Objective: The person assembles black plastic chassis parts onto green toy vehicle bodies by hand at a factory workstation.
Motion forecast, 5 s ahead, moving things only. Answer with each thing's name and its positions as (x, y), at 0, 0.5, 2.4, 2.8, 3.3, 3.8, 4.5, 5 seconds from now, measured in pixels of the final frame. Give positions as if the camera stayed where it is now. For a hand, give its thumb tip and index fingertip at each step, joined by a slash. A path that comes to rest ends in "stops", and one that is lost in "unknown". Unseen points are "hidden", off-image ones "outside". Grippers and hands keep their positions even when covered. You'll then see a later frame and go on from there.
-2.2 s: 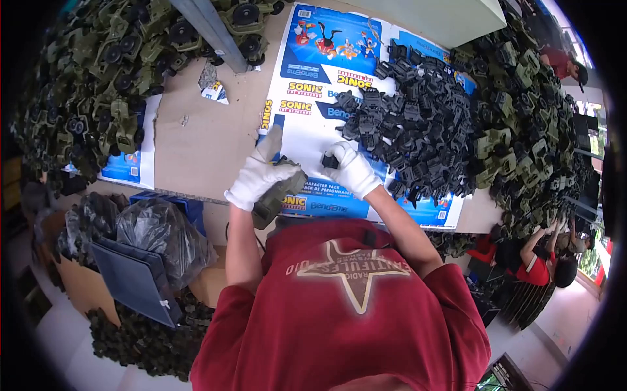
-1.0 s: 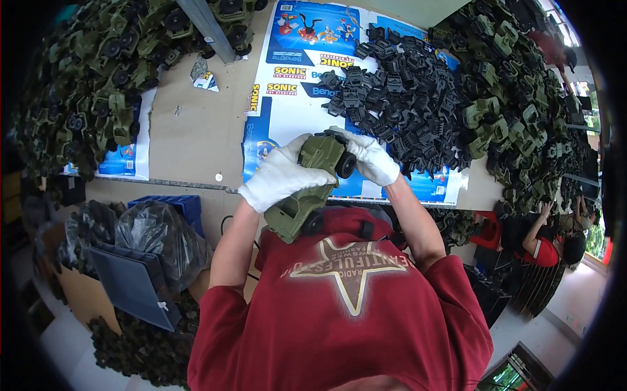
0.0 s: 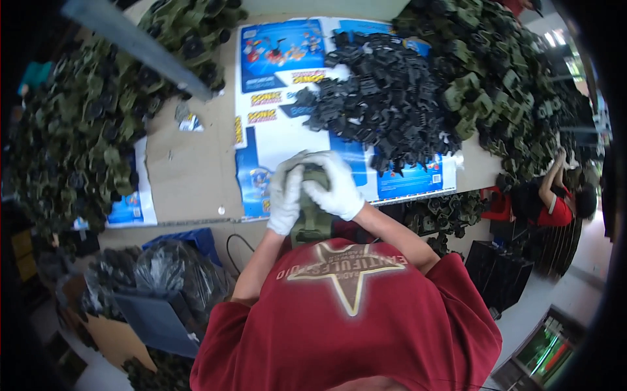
green toy jeep: (313, 203) (480, 90) hidden hidden hidden hidden hidden hidden
green toy jeep: hidden hidden hidden hidden hidden (202, 18) (215, 85) (215, 85)
green toy jeep: hidden hidden hidden hidden hidden hidden (72, 79) (223, 163)
green toy jeep: hidden hidden hidden hidden hidden hidden (105, 29) (115, 93)
left hand: (294, 168)/(300, 158) (326, 134)/(320, 129) (367, 165)/(356, 162) (241, 141)/(238, 142) (126, 73)/(114, 94) (129, 30)/(128, 28) (119, 82)/(101, 87) (166, 106)/(136, 101)
right hand: (303, 185)/(305, 159) (484, 113)/(471, 97) (566, 89)/(559, 81) (374, 107)/(366, 105) (180, 30)/(202, 17) (227, 21)/(222, 15) (219, 35)/(219, 8) (193, 55)/(198, 41)

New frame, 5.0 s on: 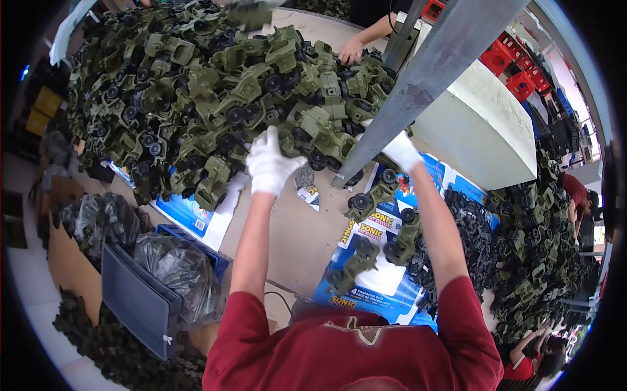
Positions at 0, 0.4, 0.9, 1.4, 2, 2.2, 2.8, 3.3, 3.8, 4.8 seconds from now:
green toy jeep: hidden (298, 168) (301, 277) (301, 277) hidden hidden hidden hidden hidden hidden
green toy jeep: hidden hidden (241, 108) (324, 263) (321, 264) (321, 264) (321, 264) (321, 264) hidden hidden
green toy jeep: hidden hidden hidden (281, 122) (283, 116) (303, 140) (321, 215) hidden hidden hidden
green toy jeep: hidden hidden hidden hidden (290, 57) (317, 78) (384, 195) (384, 195) hidden hidden
green toy jeep: hidden hidden hidden hidden hidden hidden (293, 100) (300, 115) (306, 234) (299, 243)
green toy jeep: hidden hidden hidden hidden hidden hidden hidden (361, 107) (410, 217) hidden
green toy jeep: hidden hidden hidden hidden hidden hidden hidden (215, 183) (215, 183) (260, 217)
left hand: (306, 162)/(278, 131) (306, 202)/(288, 183) (240, 127)/(225, 116) (318, 242)/(303, 216) (302, 129)/(271, 118) (314, 162)/(292, 143) (302, 186)/(295, 175) (291, 141)/(280, 123) (295, 253)/(285, 239) (257, 228)/(230, 193)
right hand: (365, 147)/(370, 130) (376, 144)/(375, 134) (343, 102)/(367, 75) (417, 124)/(412, 116) (289, 70)/(308, 52) (333, 94)/(324, 73) (427, 191)/(418, 164) (350, 144)/(360, 136) (411, 198)/(428, 203) (342, 216)/(352, 200)

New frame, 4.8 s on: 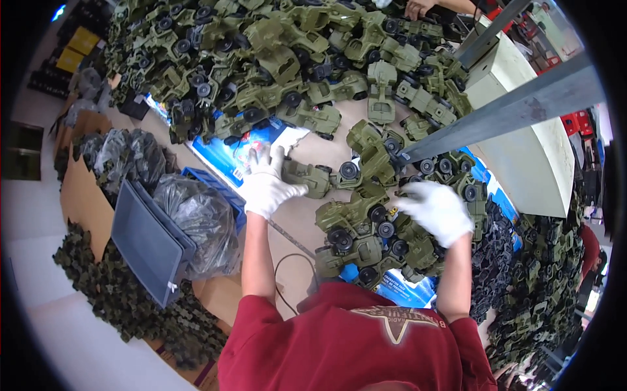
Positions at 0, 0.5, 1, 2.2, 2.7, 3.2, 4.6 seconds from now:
green toy jeep: (311, 117) (308, 143) (315, 177) hidden hidden hidden hidden
green toy jeep: (305, 179) (304, 211) (304, 211) (304, 211) hidden hidden hidden
green toy jeep: hidden (274, 53) (267, 44) (273, 189) (273, 189) (273, 189) hidden
left hand: (302, 190)/(281, 147) (277, 188)/(255, 166) (253, 36)/(237, 37) (260, 228)/(242, 230) (335, 266)/(316, 246) (328, 276)/(317, 256) (353, 320)/(345, 310)
right hand: (402, 199)/(412, 185) (329, 156)/(324, 134) (348, 190)/(347, 161) (331, 114)/(332, 107) (313, 231)/(315, 225) (333, 278)/(327, 267) (335, 319)/(332, 312)

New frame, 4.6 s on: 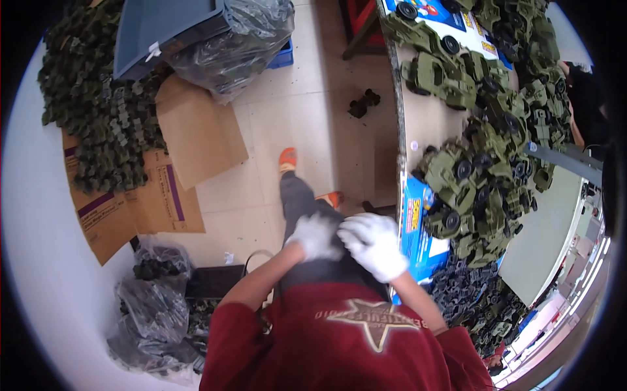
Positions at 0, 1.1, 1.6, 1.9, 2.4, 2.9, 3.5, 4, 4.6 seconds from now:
green toy jeep: (363, 103) (307, 130) (433, 281) (425, 304) (443, 302) (447, 298) (425, 278) (435, 286) (446, 312)
black plastic grille part: hidden hidden hidden hidden hidden hidden hidden (462, 280) (463, 302)
left hand: (340, 246)/(335, 229) (274, 191)/(270, 167) (408, 264)/(409, 260) (413, 302)/(417, 287) (421, 313)/(442, 255) (434, 301)/(450, 261) (419, 279)/(428, 252) (432, 293)/(455, 256) (437, 310)/(444, 295)
right hand: (347, 230)/(350, 218) (299, 164)/(318, 138) (364, 311)/(367, 297) (443, 308)/(457, 283) (453, 297)/(454, 284) (464, 295)/(456, 280) (451, 248)/(454, 251) (466, 281)/(463, 280) (459, 319)/(459, 294)

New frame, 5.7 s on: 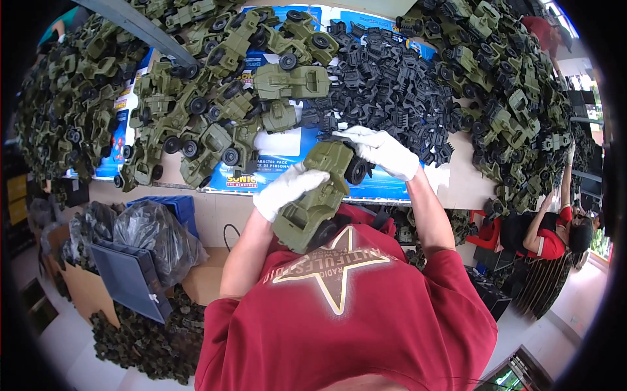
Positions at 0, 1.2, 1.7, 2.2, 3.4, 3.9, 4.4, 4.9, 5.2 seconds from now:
green toy jeep: (315, 195) (468, 98) hidden hidden hidden hidden hidden hidden hidden
green toy jeep: (291, 82) (297, 80) (296, 82) (321, 109) (320, 160) (327, 164) (340, 168) (338, 164) (336, 164)
black plastic grille part: hidden hidden hidden hidden hidden hidden (381, 103) (366, 113) (362, 115)
left hand: (327, 186)/(334, 166) (298, 104)/(289, 83) (290, 81)/(293, 71) (306, 116)/(288, 89) (328, 152)/(329, 135) (339, 154)/(341, 135) (355, 156)/(359, 132) (350, 154)/(356, 135) (349, 153)/(355, 133)
right hand: (357, 148)/(336, 131) (491, 111)/(469, 92) (379, 111)/(380, 108) (338, 138)/(346, 115) (389, 84)/(396, 69) (390, 74)/(394, 65) (391, 102)/(383, 89) (386, 121)/(364, 110) (381, 122)/(361, 112)

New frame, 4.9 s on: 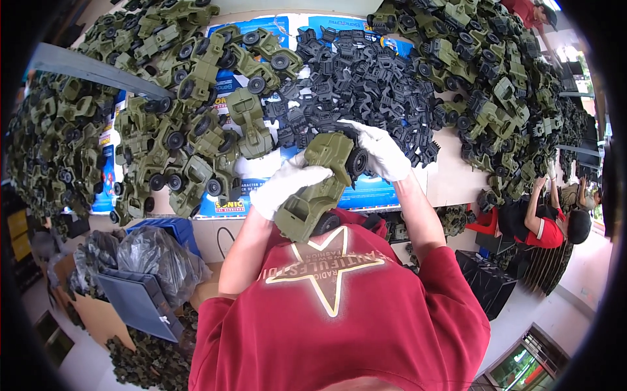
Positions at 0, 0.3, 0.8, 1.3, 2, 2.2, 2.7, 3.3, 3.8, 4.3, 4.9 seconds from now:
black plastic grille part: (339, 129) (335, 130) (316, 138) (313, 136) hidden hidden hidden hidden hidden hidden hidden
green toy jeep: (249, 122) (249, 122) (249, 122) (249, 122) (251, 118) (256, 124) (286, 170) (289, 165) (316, 183) (309, 188) (308, 190)
black plastic grille part: hidden hidden hidden hidden hidden hidden (336, 127) (341, 125) (329, 123) (327, 130) (324, 131)
left hand: (325, 176)/(331, 153) (324, 175)/(329, 151) (321, 178)/(297, 121) (301, 151)/(297, 129) (271, 136)/(260, 118) (269, 155)/(262, 130) (279, 196)/(283, 185) (289, 155)/(276, 147) (332, 175)/(321, 142) (327, 172)/(325, 151) (327, 173)/(323, 154)
right hand: (360, 136)/(338, 124) (355, 137)/(336, 125) (331, 131)/(314, 132) (330, 158)/(330, 136) (377, 118)/(390, 112) (380, 121)/(391, 113) (331, 131)/(335, 124) (348, 122)/(340, 113) (348, 121)/(321, 115) (345, 130)/(325, 120) (346, 133)/(327, 124)

